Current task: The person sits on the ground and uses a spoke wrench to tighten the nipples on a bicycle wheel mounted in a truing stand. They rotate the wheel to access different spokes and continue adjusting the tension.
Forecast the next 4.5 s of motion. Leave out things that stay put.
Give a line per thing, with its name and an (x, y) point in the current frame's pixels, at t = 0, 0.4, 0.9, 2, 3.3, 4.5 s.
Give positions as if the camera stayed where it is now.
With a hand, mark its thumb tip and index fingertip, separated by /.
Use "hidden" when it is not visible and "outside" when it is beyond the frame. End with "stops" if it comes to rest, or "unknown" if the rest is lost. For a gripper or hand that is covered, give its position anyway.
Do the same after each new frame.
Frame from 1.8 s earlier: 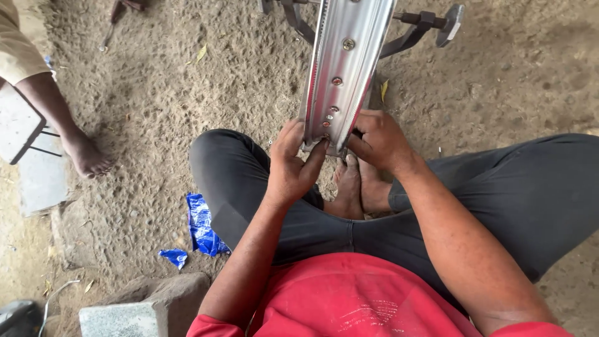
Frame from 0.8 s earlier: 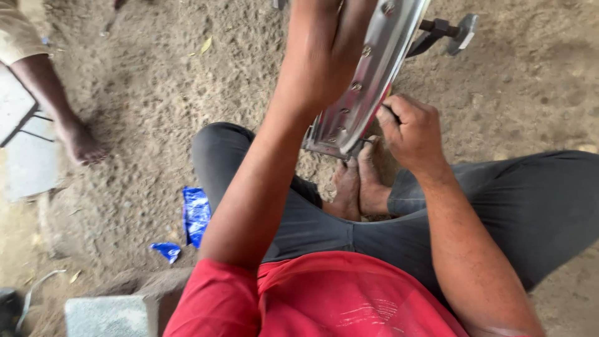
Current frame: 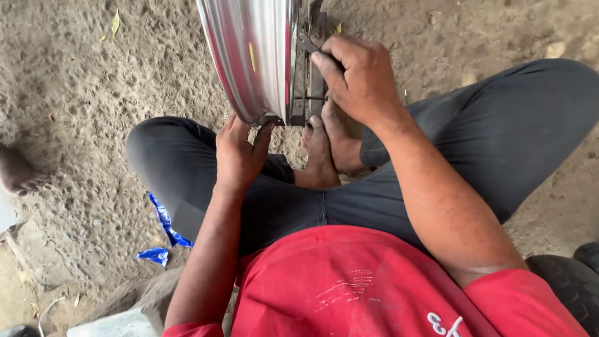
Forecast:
silver spoked wheel: (253, 42) (258, 45) (258, 47) (249, 54) (248, 36) (252, 34)
small metal spoke wrench: (316, 51) (318, 60) (319, 85) (319, 85) (315, 79) (316, 105)
left hand: (269, 122)/(263, 108) (267, 119)/(263, 109) (268, 121)/(263, 111) (257, 93)/(239, 107) (249, 100)/(236, 97) (267, 111)/(261, 91)
right hand: (312, 55)/(322, 59) (310, 60)/(318, 63) (318, 63)/(327, 64) (317, 64)/(328, 62) (310, 80)/(317, 76) (300, 105)/(309, 98)

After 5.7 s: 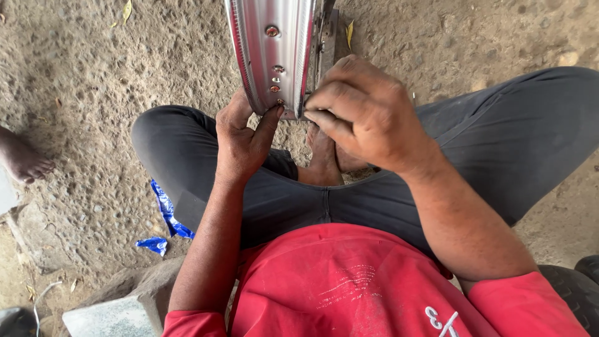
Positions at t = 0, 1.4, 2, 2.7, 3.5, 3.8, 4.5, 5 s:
silver spoked wheel: (273, 45) (267, 37) (261, 32) (265, 37) (293, 18) (298, 12) outside outside
small metal spoke wrench: (316, 111) (310, 92) (315, 75) (314, 91) hidden hidden hidden hidden
left hand: (282, 108)/(277, 94) (276, 106)/(273, 91) (280, 110)/(277, 99) (281, 107)/(279, 98) (286, 104)/(273, 78) (283, 106)/(277, 84) (286, 103)/(274, 70) (287, 102)/(277, 79)
right hand: (307, 110)/(318, 102) (293, 106)/(324, 91) (318, 76)/(325, 72) (295, 99)/(298, 92) (316, 95)/(313, 78) (318, 84)/(320, 75) (313, 86)/(309, 81) (311, 80)/(309, 67)

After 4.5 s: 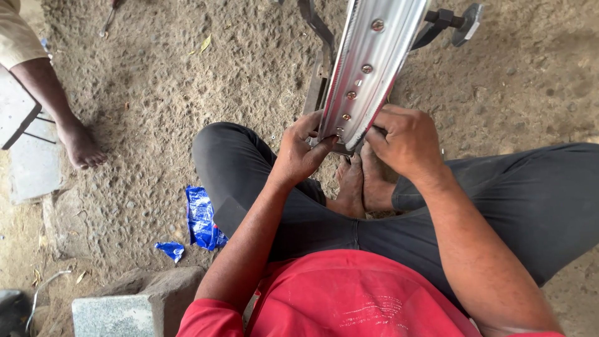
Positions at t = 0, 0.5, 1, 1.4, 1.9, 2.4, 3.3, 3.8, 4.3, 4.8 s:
left hand: (335, 140)/(330, 111) (335, 139)/(331, 119) (333, 139)/(331, 129) (337, 138)/(332, 115) (336, 140)/(332, 117) (337, 141)/(333, 122) (336, 140)/(332, 115) stops
right hand: (361, 130)/(358, 125) (365, 124)/(365, 114) (353, 132)/(355, 138) (359, 126)/(360, 112) (359, 124)/(360, 106) (362, 121)/(361, 104) (366, 127)/(370, 121) (370, 114)/(375, 95) (374, 113)/(382, 104) (381, 109)/(386, 105)

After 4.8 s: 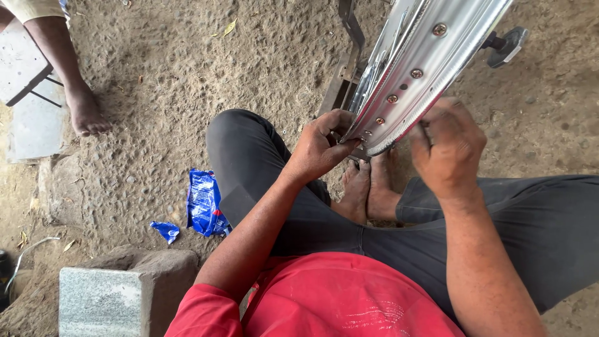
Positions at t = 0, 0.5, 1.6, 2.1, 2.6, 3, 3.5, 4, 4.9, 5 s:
silver spoked wheel: (416, 64) (423, 55) (424, 57) (360, 83) (350, 72) (347, 72) (391, 51) outside outside outside
small metal spoke wrench: hidden hidden (427, 127) (410, 132) (392, 136) (389, 135) (394, 140) hidden hidden hidden
left hand: (359, 144)/(356, 118) (356, 143)/(355, 120) (355, 143)/(357, 110) (348, 148)/(351, 141) (345, 147)/(347, 140) (349, 147)/(351, 131) (347, 144)/(347, 129) (356, 140)/(358, 125) stops
right hand: (410, 118)/(417, 115) (400, 123)/(406, 112) (407, 117)/(415, 114) (405, 132)/(412, 130) (388, 136)/(393, 137) (388, 137)/(392, 137) (381, 147)/(383, 138) (386, 123)/(389, 118) (385, 126)/(387, 120) (388, 130)/(389, 121)

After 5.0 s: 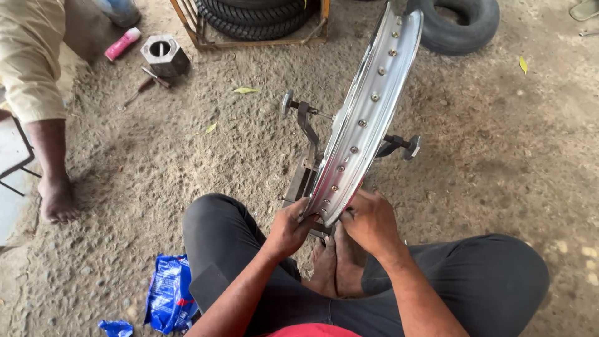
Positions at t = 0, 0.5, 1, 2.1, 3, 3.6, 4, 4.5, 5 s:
silver spoked wheel: (363, 120) (365, 118) (367, 116) (363, 120) (354, 146) (338, 144) (361, 127) (365, 120) (366, 119)
small metal spoke wrench: hidden (359, 212) (370, 211) hidden hidden hidden hidden (378, 197) (380, 195)
left hand: (316, 216)/(317, 205) (319, 216)/(322, 198) (322, 213)/(324, 193) (319, 215)/(321, 206) (317, 222)/(319, 214) (312, 223)/(313, 215) (316, 220)/(309, 211) (365, 103)/(359, 73) (337, 179)/(342, 136)
right hand: (340, 210)/(339, 203) (345, 213)/(344, 204) (353, 209)/(353, 203) (332, 214)/(337, 208) (338, 223)/(338, 212) (334, 221)/(346, 212) (344, 216)/(347, 209) (365, 193)/(373, 192) (370, 192)/(375, 191)

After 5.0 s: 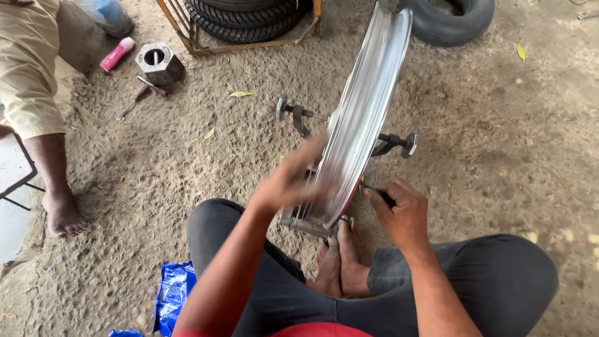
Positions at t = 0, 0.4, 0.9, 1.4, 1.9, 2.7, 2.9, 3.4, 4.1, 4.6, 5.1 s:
silver spoked wheel: (361, 120) (361, 121) (356, 121) (351, 120) (343, 127) (312, 194) (315, 185) (318, 181) (332, 184) (352, 169) (353, 166)
small metal spoke wrench: (380, 194) (378, 196) (379, 196) (406, 187) (357, 213) (353, 215) (347, 218) (341, 221) (342, 221) (349, 221) (348, 223)
left hand: (336, 182)/(339, 137) (301, 228)/(307, 195) (294, 224)/(303, 196) (296, 221)/(304, 201) (288, 214)/(302, 205) (298, 223)/(302, 204) (298, 223)/(300, 203) (294, 221)/(300, 205) (293, 224)/(298, 209) (291, 212)/(298, 207) (289, 215)/(298, 208)
right hand: (369, 192)/(375, 190) (364, 192)/(370, 190) (368, 192)/(373, 191) (406, 193)/(400, 190) (345, 215)/(357, 215) (341, 209)/(351, 213) (333, 214)/(345, 217) (337, 226)/(339, 218) (333, 223)/(338, 219) (337, 222)/(339, 216) (333, 223)/(334, 214)

